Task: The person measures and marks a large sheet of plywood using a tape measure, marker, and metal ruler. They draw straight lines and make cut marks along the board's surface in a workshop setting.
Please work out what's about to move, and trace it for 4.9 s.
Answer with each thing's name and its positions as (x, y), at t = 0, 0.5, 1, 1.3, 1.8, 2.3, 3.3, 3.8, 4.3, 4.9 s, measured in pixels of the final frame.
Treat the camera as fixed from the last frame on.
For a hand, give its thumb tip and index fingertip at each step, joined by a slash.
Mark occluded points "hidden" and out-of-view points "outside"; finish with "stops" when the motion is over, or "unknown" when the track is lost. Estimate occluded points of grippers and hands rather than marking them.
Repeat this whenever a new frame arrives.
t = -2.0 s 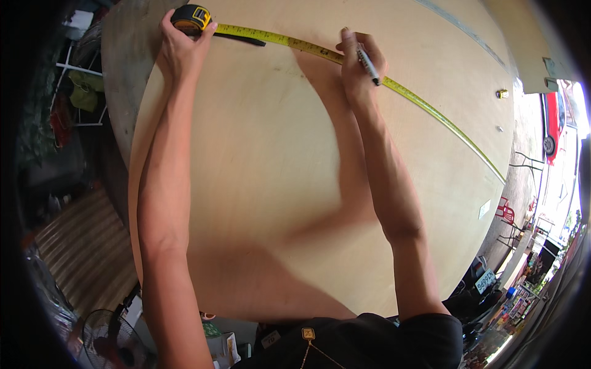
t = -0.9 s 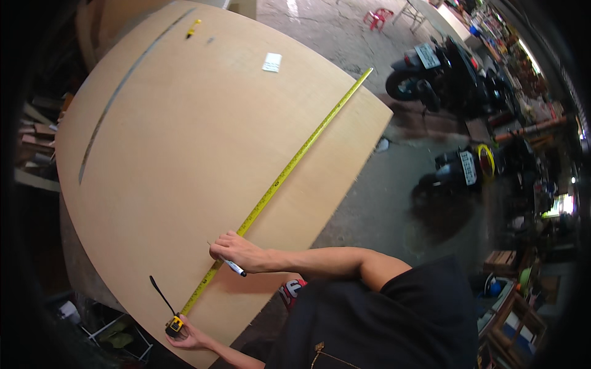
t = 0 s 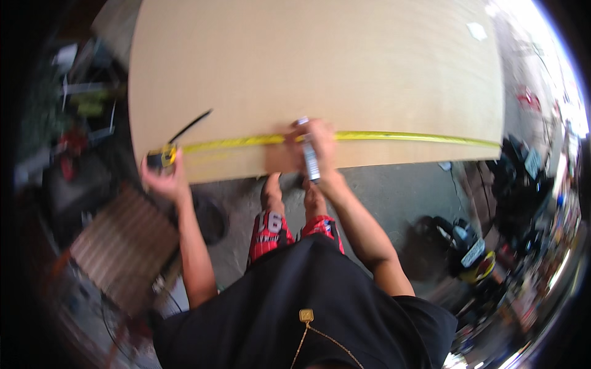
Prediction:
yellow and black tape measure: (163, 159) (167, 164) (168, 165) (167, 166) (166, 165) (167, 166) (166, 168) (300, 147) (461, 124) (376, 23)
white marker pen: (310, 157) (286, 158) (271, 161) (269, 162) (266, 164) (265, 164) (271, 164) (396, 228) (507, 250) (516, 121)
left hand: (178, 153)/(146, 158) (185, 158)/(152, 164) (187, 157)/(152, 164) (185, 157)/(150, 164) (184, 157)/(149, 166) (184, 158)/(150, 165) (185, 161)/(155, 165) (327, 160)/(299, 142) (467, 124)/(444, 114) (371, 9)/(351, 21)
right hand: (288, 142)/(293, 132) (262, 153)/(269, 152) (247, 156)/(257, 155) (247, 157)/(255, 157) (245, 158)/(253, 158) (245, 158)/(253, 158) (250, 158)/(254, 152) (391, 196)/(400, 199) (514, 236)/(513, 231) (519, 100)/(506, 96)

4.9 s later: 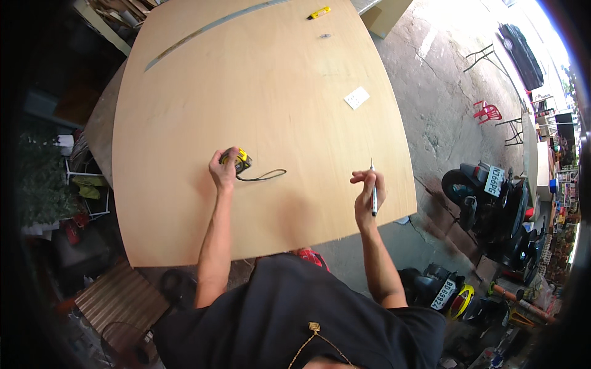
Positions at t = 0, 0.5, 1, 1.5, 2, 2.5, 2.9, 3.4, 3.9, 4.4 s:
yellow and black tape measure: (237, 160) (219, 119) (219, 122) (220, 122) (220, 122) (220, 122) (220, 122) (220, 122) (227, 115) (249, 265)
white marker pen: (374, 194) (331, 45) (303, 81) (338, 216) (417, 368) outside (372, 360) (339, 312) (422, 202) (412, 195)
clear marker cap: (325, 36) (325, 36) (331, 81) (337, 144) (340, 217) (341, 252) (315, 266) hidden hidden hidden
left hand: (237, 147)/(233, 155) (233, 123)/(213, 114) (222, 122)/(207, 117) (301, 189)/(302, 190) (367, 302)/(373, 298) (380, 339)/(379, 331) (354, 330)/(357, 324) (340, 297)/(342, 285) (233, 123)/(218, 106) (238, 262)/(249, 249)
right hand: (371, 173)/(362, 173) (333, 46)/(336, 42) (305, 75)/(299, 85) (307, 201)/(319, 201) (427, 326)/(404, 316) (422, 330)/(401, 329) (370, 326)/(367, 318) (335, 288)/(341, 283) (403, 208)/(413, 212) (398, 205)/(409, 209)

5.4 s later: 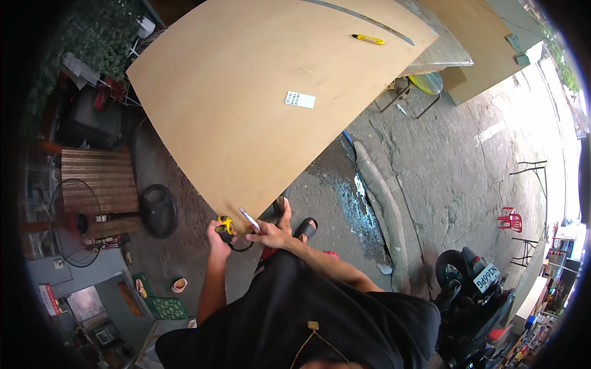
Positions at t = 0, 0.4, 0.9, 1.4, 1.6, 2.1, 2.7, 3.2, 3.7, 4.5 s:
yellow and black tape measure: (225, 228) (194, 219) (156, 205) (198, 133) (272, 64) (322, 31) stops
white marker pen: (250, 220) (357, 112) (342, 99) (344, 58) (337, 33) stops
long worn metal ruler: (360, 16) (360, 16) (360, 16) (360, 16) (360, 16) (316, 2) outside (256, 54) (254, 35) (268, 57)
white paper note with measurements: (300, 100) (300, 100) (300, 100) (300, 100) (300, 100) (300, 100) (227, 93) (218, 58) (284, 49) (284, 49)
left hand: (219, 222)/(227, 222) (186, 211)/(194, 213) (151, 197)/(158, 201) (202, 128)/(201, 130) (276, 68)/(269, 68) (332, 37)/(316, 33) (239, 126)/(226, 105) (228, 78)/(217, 58) (256, 52)/(238, 48) (242, 54)/(227, 47)
right hand: (250, 238)/(252, 230) (343, 122)/(345, 126) (331, 114)/(336, 116) (345, 69)/(349, 78) (339, 43)/(343, 47) (378, 58)/(379, 51) (367, 53)/(368, 49) (295, 136)/(306, 134) (290, 138)/(305, 126) (287, 138)/(298, 127)

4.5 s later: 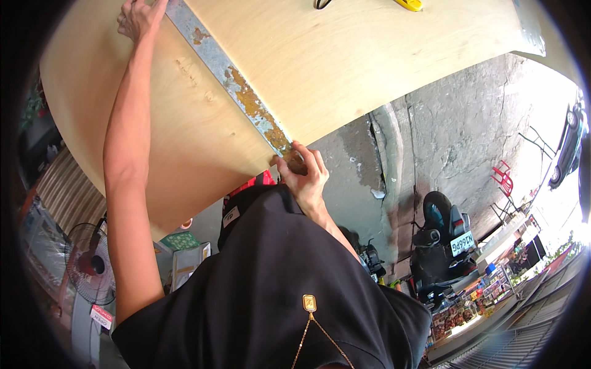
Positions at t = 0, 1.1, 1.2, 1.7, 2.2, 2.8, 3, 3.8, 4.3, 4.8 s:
long worn metal ruler: (208, 51) (179, 23) (180, 22) (180, 16) (178, 15) (181, 19) (184, 25) (189, 33) (188, 29) (185, 19)

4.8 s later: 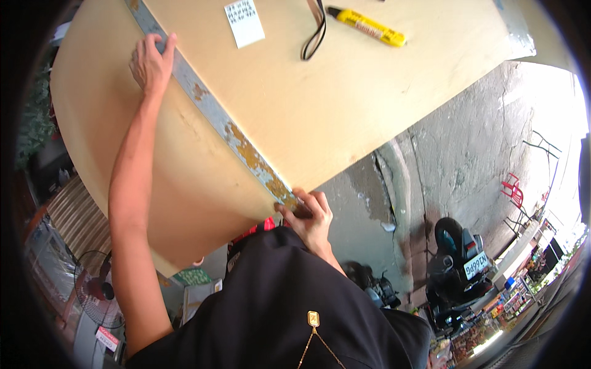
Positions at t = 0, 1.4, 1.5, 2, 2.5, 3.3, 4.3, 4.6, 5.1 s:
long worn metal ruler: (185, 74) (180, 59) (173, 55) (178, 53) (180, 54) (180, 57) (208, 98) (215, 109) (186, 67)
yellow utility knife: (368, 27) outside outside outside outside (175, 31) (277, 166) (302, 197) (281, 123)
left hand: (175, 37)/(158, 37) (205, 109)/(189, 70) (206, 108)/(190, 72) (208, 107)/(196, 78) (208, 106)/(196, 76) (208, 110)/(185, 67) (202, 107)/(176, 65) (205, 110)/(178, 73) (205, 109)/(183, 67)
right hand: (283, 208)/(298, 192) outside/(202, 1) outside/(183, 4) (161, 1)/outside (156, 4)/outside (177, 37)/(176, 29) (298, 194)/(285, 170) (322, 225)/(310, 201) (300, 155)/(291, 124)

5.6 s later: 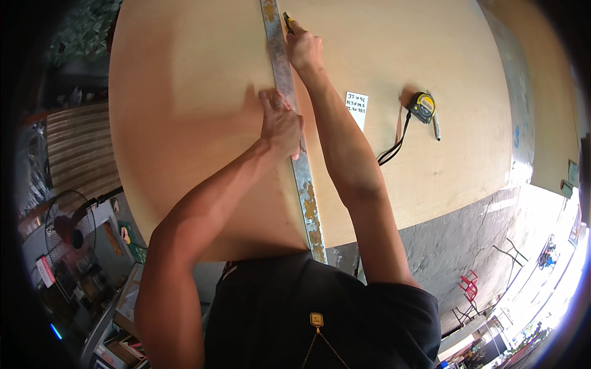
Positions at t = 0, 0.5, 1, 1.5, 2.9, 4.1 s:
long worn metal ruler: (288, 101) (289, 99) (291, 115) (303, 160) (311, 176) (311, 176)
yellow utility knife: (290, 25) (286, 23) (300, 108) (325, 221) (332, 171) (339, 156)
left hand: (287, 151)/(289, 123) (288, 152)/(291, 118) (288, 155)/(284, 102) (291, 154)/(279, 106) (320, 152)/(303, 128) (382, 293)/(384, 291)
right hand: (290, 35)/(292, 22) (288, 30)/(287, 22) (309, 124)/(305, 109) (330, 242)/(330, 221) (347, 298)/(351, 291) (315, 262)/(311, 252)

